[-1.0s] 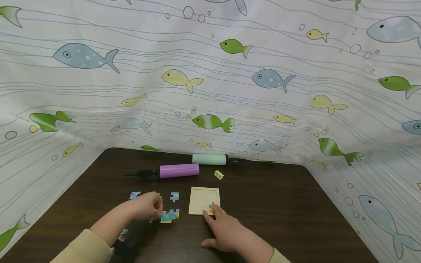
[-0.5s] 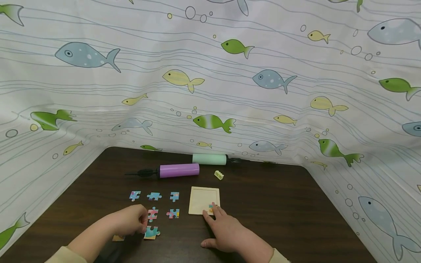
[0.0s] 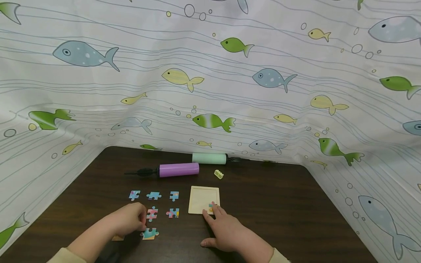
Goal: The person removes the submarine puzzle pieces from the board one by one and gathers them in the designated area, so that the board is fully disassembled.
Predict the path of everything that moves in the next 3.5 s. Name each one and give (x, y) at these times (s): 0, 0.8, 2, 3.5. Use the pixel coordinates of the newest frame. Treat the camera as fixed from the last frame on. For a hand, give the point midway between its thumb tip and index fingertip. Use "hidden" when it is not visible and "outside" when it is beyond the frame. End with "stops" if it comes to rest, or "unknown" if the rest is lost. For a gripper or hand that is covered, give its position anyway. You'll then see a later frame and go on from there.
yellow and blue corner puzzle piece: (212, 207) (212, 207) (214, 208) (180, 214)
left hand: (139, 230) (197, 206) (207, 211) (174, 210)
right hand: (197, 230) (197, 230) (205, 236) unknown

